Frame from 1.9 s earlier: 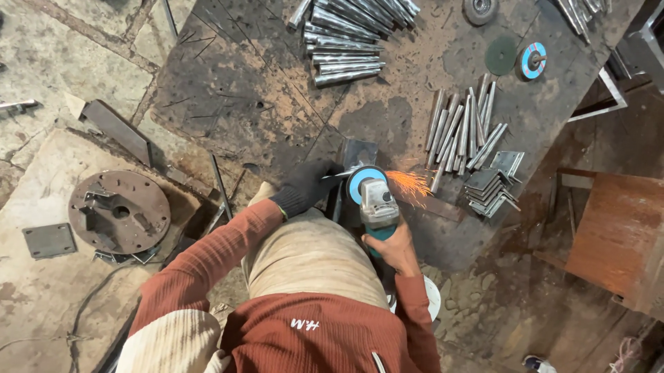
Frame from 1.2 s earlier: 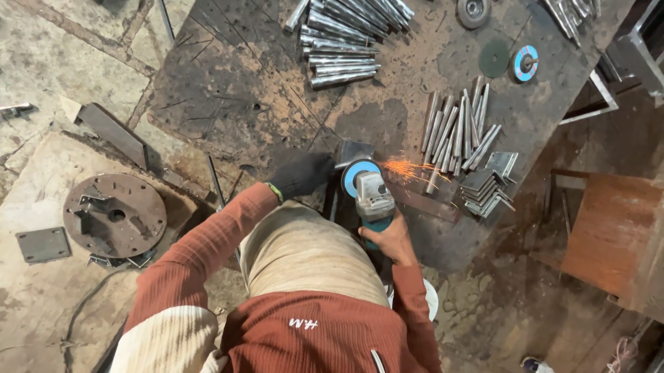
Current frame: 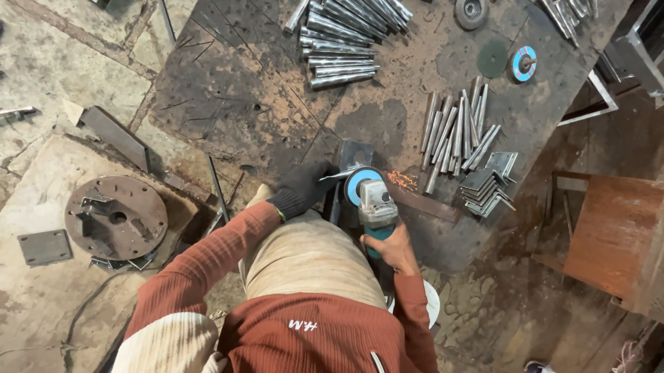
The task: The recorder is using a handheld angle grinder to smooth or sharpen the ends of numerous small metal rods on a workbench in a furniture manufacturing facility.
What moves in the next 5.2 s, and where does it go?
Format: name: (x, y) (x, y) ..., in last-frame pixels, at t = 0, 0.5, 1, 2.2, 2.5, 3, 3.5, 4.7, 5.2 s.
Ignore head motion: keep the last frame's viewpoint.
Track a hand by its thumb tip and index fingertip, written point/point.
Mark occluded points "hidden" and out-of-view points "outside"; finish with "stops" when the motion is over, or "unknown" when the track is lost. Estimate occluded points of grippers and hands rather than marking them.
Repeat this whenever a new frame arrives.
teal angle grinder with blue disc: (377, 210) (376, 208) (381, 221) (383, 205) (389, 218) (401, 226) (401, 224) (401, 196) (395, 196)
shiny tapered metal rod: (342, 175) (346, 171) (344, 171) (344, 169) (342, 160) (311, 164) (342, 178) stops
left hand: (336, 180)/(336, 173) (333, 173)/(331, 172) (339, 176)/(339, 169) (331, 166)/(329, 178) (350, 169)/(339, 161) (296, 165)/(296, 156) (324, 177)/(328, 180) (336, 180)/(340, 177) (338, 182)/(341, 175)
right hand: (364, 238)/(377, 214) (364, 235)/(375, 212) (366, 248)/(377, 226) (369, 232)/(380, 211) (372, 243)/(384, 222) (383, 249)/(388, 238) (384, 247)/(390, 236) (386, 221)/(398, 206) (381, 221)/(395, 203)

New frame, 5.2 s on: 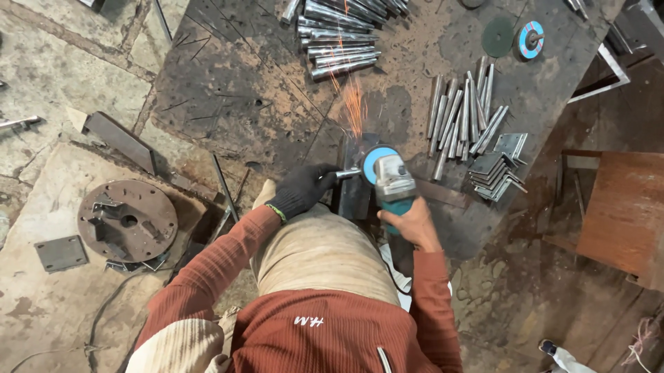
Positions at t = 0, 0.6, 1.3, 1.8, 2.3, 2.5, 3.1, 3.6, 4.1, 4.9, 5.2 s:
teal angle grinder with blue disc: (394, 188) (401, 185) (405, 182) (409, 196) (389, 192) (403, 187) (407, 188) (406, 189) (406, 188) (418, 196) (410, 197)
right hand: (381, 213)/(395, 194) (384, 212)/(395, 196) (389, 208)/(400, 196) (393, 221)/(400, 209) (379, 218)/(392, 198) (385, 213)/(395, 200) (390, 213)/(399, 200) (388, 216)/(396, 203) (387, 213)/(398, 198) (400, 220)/(407, 212) (394, 221)/(400, 215)

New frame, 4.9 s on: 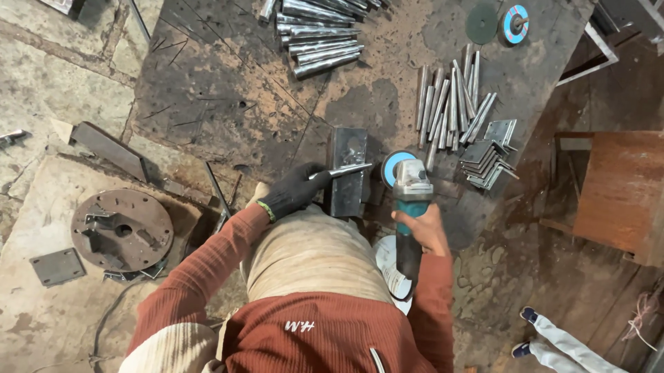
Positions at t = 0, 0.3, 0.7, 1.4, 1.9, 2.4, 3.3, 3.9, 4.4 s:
teal angle grinder with blue disc: (413, 191) (405, 191) (390, 189) (388, 190) (406, 212) (405, 208) (390, 194) (390, 190) (392, 185)
right hand: (396, 215)/(403, 207) (390, 217)/(395, 210) (377, 216)/(389, 197) (376, 218)/(390, 195) (388, 236)/(394, 228) (386, 233)/(392, 226) (379, 221)/(390, 201) (377, 218)/(390, 196) (377, 212)/(392, 190)

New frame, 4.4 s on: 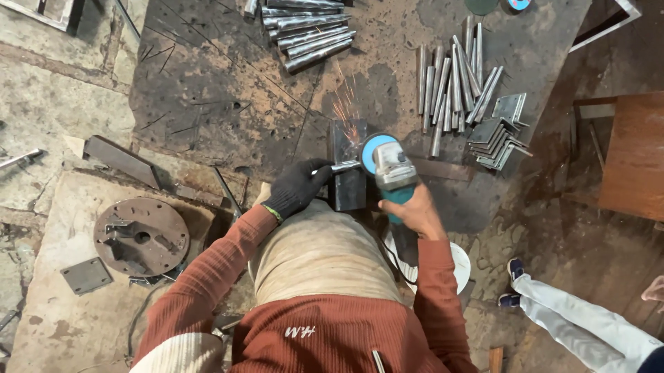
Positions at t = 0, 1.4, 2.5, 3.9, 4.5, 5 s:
teal angle grinder with blue disc: (395, 175) (418, 187) (386, 195) (390, 191) (377, 198) (377, 195)
left hand: (330, 170)/(330, 165) (331, 173)/(329, 166) (332, 181)/(334, 170) (333, 179)/(332, 173) (329, 176)/(330, 185) (323, 167)/(327, 186)
right hand: (382, 205)/(397, 180) (401, 212)/(408, 201) (374, 227)/(378, 202) (375, 224)/(380, 202) (368, 228)/(373, 202) (368, 225)/(371, 203)

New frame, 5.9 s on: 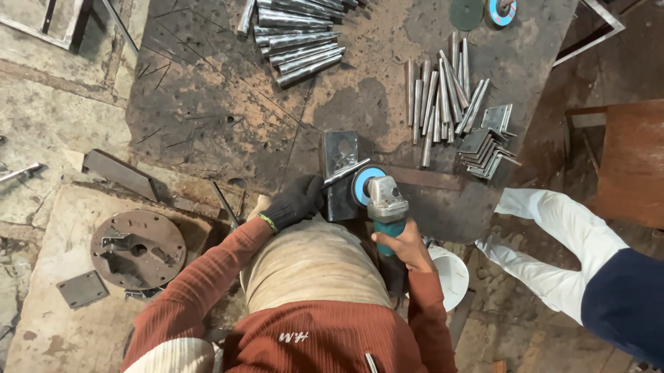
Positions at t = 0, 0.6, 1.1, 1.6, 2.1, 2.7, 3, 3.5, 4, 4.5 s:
teal angle grinder with blue disc: (386, 207) (374, 212) (383, 206) (373, 203) (370, 204) (378, 204) (374, 203) (377, 209) (373, 202) (376, 202)
shiny tapered metal rod: (344, 173) (341, 176) (341, 167) (337, 167) (338, 161) (330, 171) (329, 168) (334, 168) stops
left hand: (321, 177)/(323, 194) (324, 181)/(321, 177) (321, 175)/(322, 164) (318, 175)/(320, 164) (314, 164)/(314, 166) (321, 175)/(320, 163) (318, 171)/(319, 162) (325, 169)/(323, 159) (325, 175)/(323, 164) (325, 173)/(322, 165)
right hand: (376, 236)/(380, 220) (367, 243)/(375, 212) (372, 237)/(380, 215) (363, 232)/(373, 205) (363, 235)/(375, 208) (366, 234)/(373, 214) (363, 232)/(371, 210) (366, 239)/(377, 213) (365, 232)/(374, 207) (365, 230)/(373, 208)

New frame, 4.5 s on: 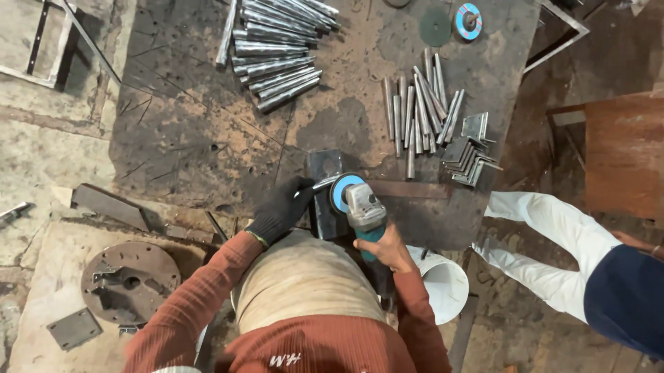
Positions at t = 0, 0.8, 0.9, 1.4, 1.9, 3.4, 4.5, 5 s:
teal angle grinder with blue disc: (365, 213) (367, 215) (364, 213) (362, 210) (365, 220) (352, 219) (358, 212) (371, 217)
left hand: (312, 190)/(309, 183) (311, 191)/(308, 180) (311, 192)/(309, 181) (309, 190)/(307, 185) (311, 187)/(310, 178) (303, 185)/(302, 189) (307, 192)/(305, 187) (298, 180)/(305, 197)

